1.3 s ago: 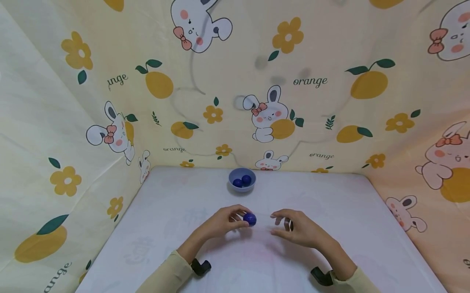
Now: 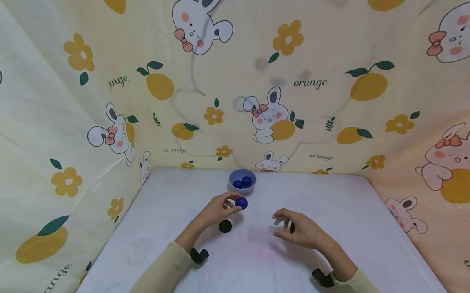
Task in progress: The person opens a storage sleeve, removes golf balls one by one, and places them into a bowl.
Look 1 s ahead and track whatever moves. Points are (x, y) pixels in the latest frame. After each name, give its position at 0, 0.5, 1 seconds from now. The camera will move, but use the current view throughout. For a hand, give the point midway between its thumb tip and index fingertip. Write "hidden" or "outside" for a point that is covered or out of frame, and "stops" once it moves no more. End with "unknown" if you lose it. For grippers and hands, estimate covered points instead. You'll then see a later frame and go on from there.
blue golf ball: (241, 203) (240, 196) (240, 190)
left hand: (247, 202) (246, 195) (245, 190)

